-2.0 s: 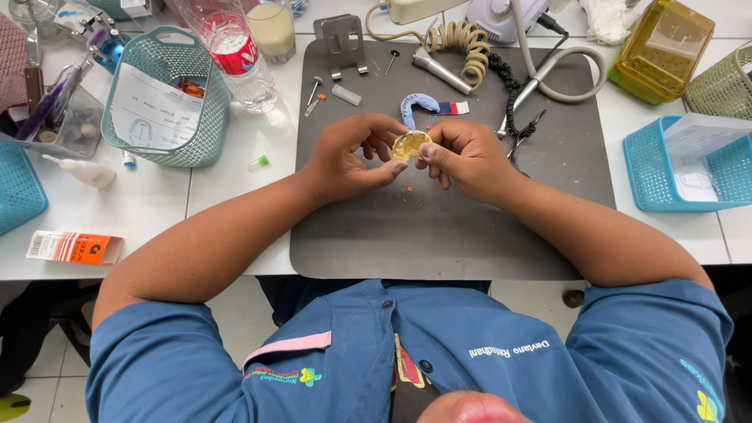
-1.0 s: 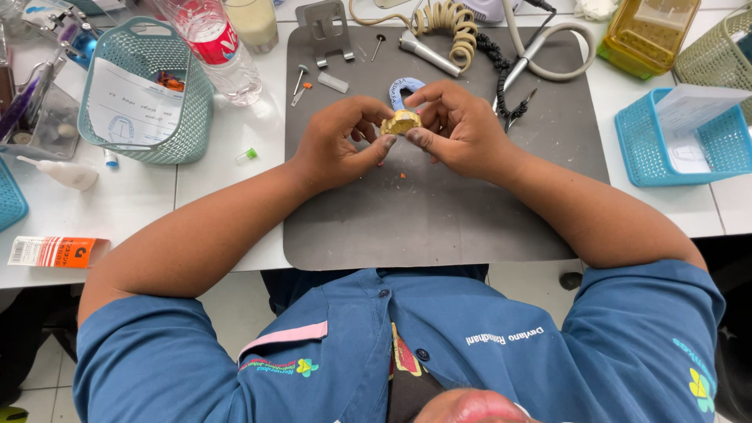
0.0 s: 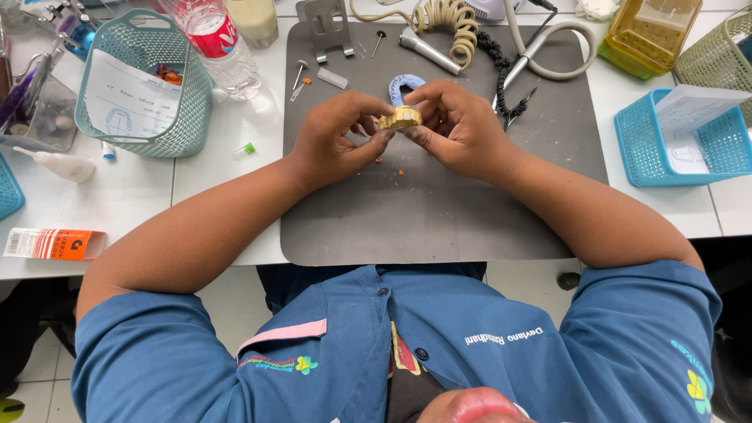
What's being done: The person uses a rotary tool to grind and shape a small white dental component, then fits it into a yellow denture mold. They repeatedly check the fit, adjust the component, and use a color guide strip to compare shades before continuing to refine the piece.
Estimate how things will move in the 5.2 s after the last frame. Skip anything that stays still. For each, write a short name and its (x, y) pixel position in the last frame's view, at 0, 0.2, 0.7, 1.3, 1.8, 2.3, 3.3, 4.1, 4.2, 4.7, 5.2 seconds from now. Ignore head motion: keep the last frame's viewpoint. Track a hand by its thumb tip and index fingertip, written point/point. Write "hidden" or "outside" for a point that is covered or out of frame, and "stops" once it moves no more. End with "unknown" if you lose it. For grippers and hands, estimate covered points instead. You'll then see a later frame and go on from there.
yellow dental mold: (401, 119) (400, 123) (401, 126) (397, 126) (396, 126) (398, 135) (388, 136) (384, 148) stops
small white artificial tooth: (403, 114) (405, 123) (404, 127) hidden hidden (392, 130) (388, 129) (387, 137) (389, 141) (384, 151) (390, 168)
black rotary handpiece with coiled cord: hidden hidden hidden hidden hidden hidden hidden (442, 137) (445, 141) (456, 114) (437, 156)
left hand: (386, 138)/(388, 112) (387, 138)/(385, 118) (386, 142)/(383, 125) (384, 146)/(383, 113) (384, 142)/(379, 116) (388, 137)/(383, 127) (385, 138)/(378, 127) (384, 144)/(375, 139) (387, 149)/(376, 143) (380, 164)/(373, 154) (390, 176)/(377, 168)
right hand: (410, 132)/(411, 102) (409, 132)/(412, 103) (411, 136)/(411, 106) (409, 140)/(410, 106) (408, 138)/(406, 111) (400, 150)/(397, 122) (395, 147)/(404, 132) (437, 147)/(445, 117) (446, 159)/(454, 135) (461, 119)/(437, 111) (399, 188)/(434, 167)

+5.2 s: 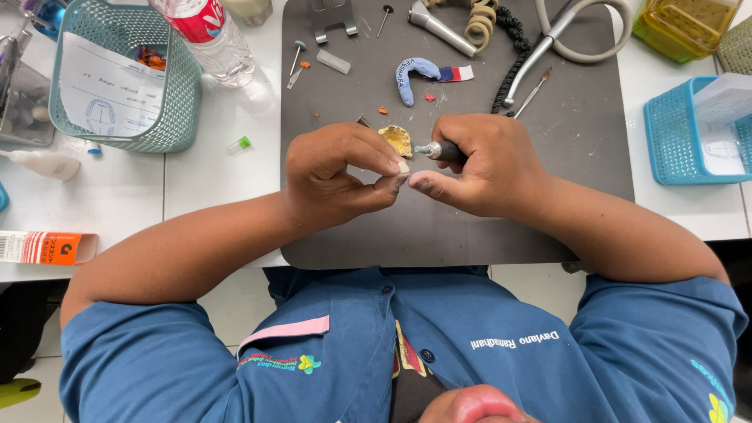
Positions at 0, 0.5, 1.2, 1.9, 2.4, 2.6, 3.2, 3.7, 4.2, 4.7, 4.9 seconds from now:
black rotary handpiece with coiled cord: (454, 152) (455, 158) (463, 186) (462, 187) (461, 164) (445, 166) stops
left hand: (402, 175)/(389, 169) (404, 174)/(391, 169) (402, 177)/(393, 167) (408, 178)/(412, 169) (410, 183)/(395, 176) (411, 186)/(397, 178) stops
right hand: (410, 187)/(449, 162) (408, 189)/(449, 165) (412, 175)/(413, 164) (419, 165)/(420, 155) (416, 205)/(452, 166) (402, 204)/(440, 172) stops

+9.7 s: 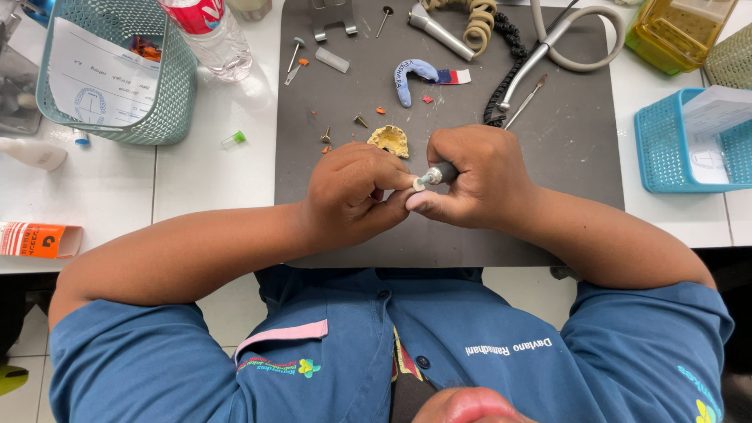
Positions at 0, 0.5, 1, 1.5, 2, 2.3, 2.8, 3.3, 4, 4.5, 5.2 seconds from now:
small white artificial tooth: (418, 184) (414, 183) (416, 183) (415, 182) (415, 180) (414, 176) (413, 181) (415, 188) (416, 182) (406, 170) (403, 155)
black rotary handpiece with coiled cord: (450, 172) (449, 170) (447, 174) (446, 173) (447, 170) (447, 169) (449, 174) (448, 173) (447, 173) (472, 173) (464, 199)
left hand: (415, 195)/(403, 186) (411, 195)/(400, 186) (416, 195)/(402, 189) (415, 194)/(399, 185) (417, 193)/(398, 186) (416, 192)/(398, 180) (415, 194)/(401, 181) (414, 195)/(402, 189) (413, 196)/(402, 184) (404, 179)/(397, 174) (401, 168)/(391, 168)
right hand: (406, 207)/(447, 175) (405, 209)/(448, 172) (404, 209)/(447, 181) (405, 205)/(440, 174) (404, 205)/(439, 171) (405, 202)/(439, 172) (402, 206)/(449, 177) (403, 214)/(449, 175) (403, 206)/(444, 175) (413, 195)/(453, 166) (407, 180)/(413, 150)

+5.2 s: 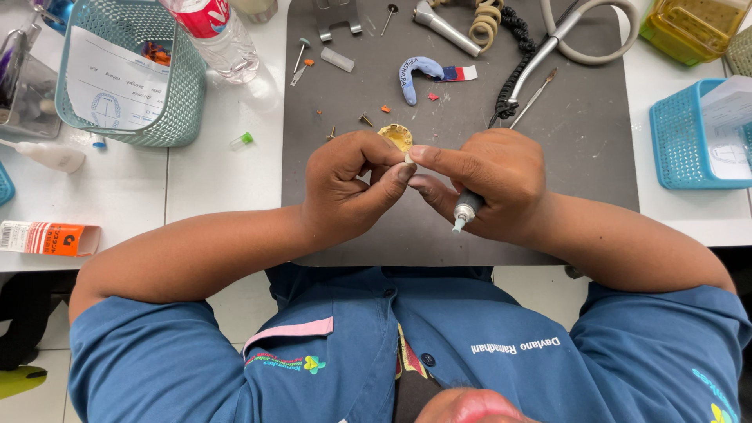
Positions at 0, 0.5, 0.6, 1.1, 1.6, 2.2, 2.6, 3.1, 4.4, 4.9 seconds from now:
yellow dental mold: (396, 136) (396, 136) (396, 136) (396, 136) (396, 136) (394, 144) (390, 144) (389, 136) (397, 174) (399, 181)
small white artificial tooth: (409, 157) (402, 142) (404, 141) (413, 130) (415, 131) (397, 134) (395, 136) hidden (404, 168) (413, 189)
black rotary handpiece with coiled cord: (471, 201) (486, 100) (478, 108) (475, 133) hidden hidden hidden hidden (442, 142) (442, 142)
left hand: (407, 170)/(398, 170) (399, 155)/(394, 152) (402, 152)/(395, 151) (411, 141)/(406, 139) (408, 142)/(407, 137) (394, 153)/(381, 141) (393, 151)/(381, 139) (390, 144)/(384, 130) (398, 187)/(393, 153) (405, 191)/(406, 172)
right hand: (413, 182)/(418, 152) (479, 117)/(489, 81) (475, 122)/(477, 87) (454, 145)/(468, 104) (419, 139)/(421, 123) (405, 139)/(406, 131) (404, 146)/(407, 136) (409, 143)/(413, 126) (423, 190)/(427, 157) (425, 194)/(432, 163)

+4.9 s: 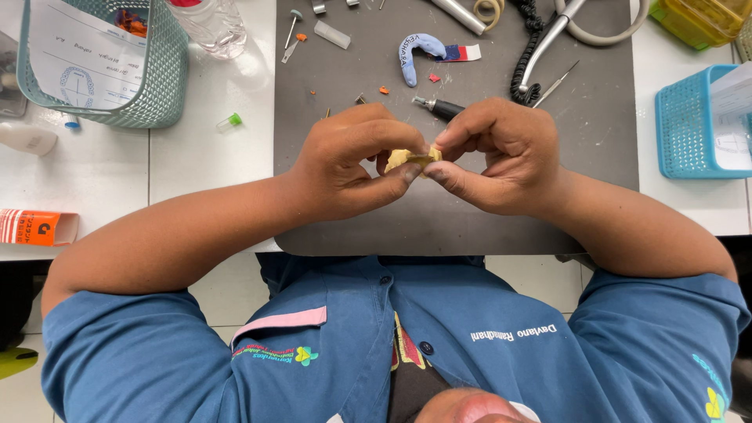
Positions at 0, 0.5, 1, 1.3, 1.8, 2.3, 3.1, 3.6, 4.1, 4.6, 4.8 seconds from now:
yellow dental mold: (412, 159) (424, 188) (421, 195) (421, 189) (421, 191) (420, 192) (420, 192) (419, 193) (420, 188) stops
small white artificial tooth: (426, 167) (435, 190) (432, 192) (430, 183) (432, 188) (434, 194) (433, 197) (431, 196) (426, 183) stops
left hand: (417, 169)/(421, 149) (420, 215)/(410, 172) (420, 228)/(410, 183) (418, 219)/(409, 175) (420, 220)/(411, 178) (421, 222)/(408, 182) (420, 217)/(410, 180) (422, 219)/(408, 183) (421, 213)/(408, 176) (421, 202)/(403, 172) (422, 201)/(422, 161)
right hand: (437, 173)/(447, 141) (445, 206)/(463, 182) (445, 215)/(456, 179) (447, 210)/(448, 166) (438, 206)/(443, 176) (439, 208)/(453, 186) (441, 204)/(457, 186) (439, 210)/(456, 186) (443, 209)/(457, 168) (442, 201)/(455, 167) (442, 202)/(456, 166)

